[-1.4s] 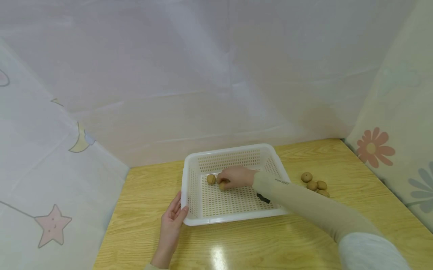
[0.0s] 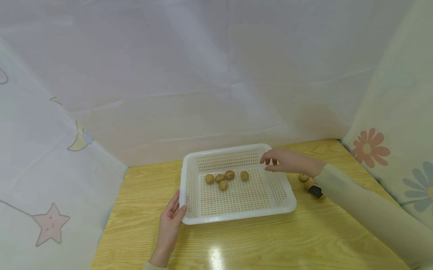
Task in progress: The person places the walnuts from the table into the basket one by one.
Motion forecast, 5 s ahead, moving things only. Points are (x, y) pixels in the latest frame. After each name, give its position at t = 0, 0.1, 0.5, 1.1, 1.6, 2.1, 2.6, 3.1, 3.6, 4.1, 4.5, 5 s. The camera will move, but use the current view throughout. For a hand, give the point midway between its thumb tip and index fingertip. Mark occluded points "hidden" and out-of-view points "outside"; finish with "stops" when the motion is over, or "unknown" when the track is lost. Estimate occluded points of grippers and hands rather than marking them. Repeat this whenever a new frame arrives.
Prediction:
walnut: (304, 178) (304, 178) (304, 178) (304, 178) (303, 175) (301, 174) (297, 171) (293, 165) (272, 159) (247, 160) (235, 166) (233, 179)
right hand: (268, 168) (273, 169) (292, 172) (311, 174) (307, 175) (306, 174) (302, 172) (298, 168) (278, 161) (251, 163) (238, 169) (236, 181)

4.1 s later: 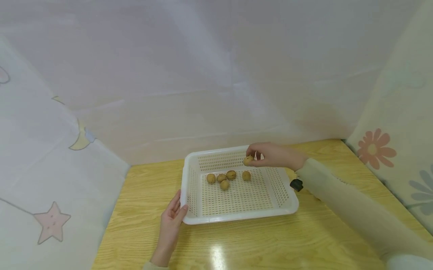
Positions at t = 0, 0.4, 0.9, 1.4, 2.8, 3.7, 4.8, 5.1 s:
walnut: (248, 160) (236, 167) (234, 179) (233, 183) stops
walnut: (321, 186) (321, 186) (321, 186) (321, 186) (321, 186) (322, 185) (306, 172) (288, 166)
right hand: (253, 163) (240, 169) (237, 181) (237, 184) (294, 175) (324, 186) (309, 173) (291, 169)

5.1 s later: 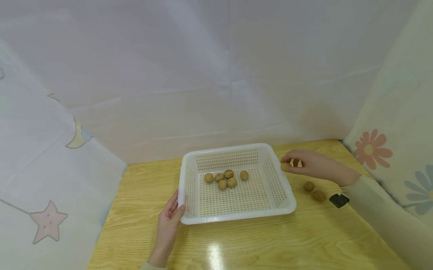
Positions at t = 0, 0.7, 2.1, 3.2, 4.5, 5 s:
walnut: (286, 166) (234, 172) (213, 187) stops
walnut: (309, 186) (309, 186) (309, 186) (309, 186) (306, 175) (285, 163)
right hand: (289, 169) (237, 174) (227, 177) (301, 180) (307, 176) (288, 167)

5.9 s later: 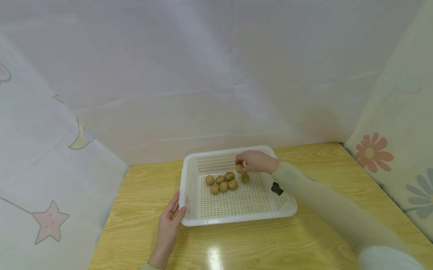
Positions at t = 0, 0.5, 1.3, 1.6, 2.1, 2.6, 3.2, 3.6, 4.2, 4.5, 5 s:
walnut: (319, 198) (319, 198) (319, 198) (319, 198) (319, 198) (319, 198) (319, 195) (310, 184) (282, 173) (261, 172) (243, 179)
right hand: (242, 169) (241, 176) (259, 172) (278, 171) (310, 183) (321, 195) (322, 195) (313, 187) (284, 176) (262, 174) (244, 181)

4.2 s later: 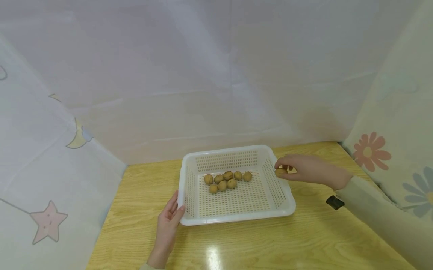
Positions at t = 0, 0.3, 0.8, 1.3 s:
walnut: (281, 173) (260, 172) (242, 179) (240, 183)
right hand: (283, 176) (261, 174) (243, 181) (242, 183)

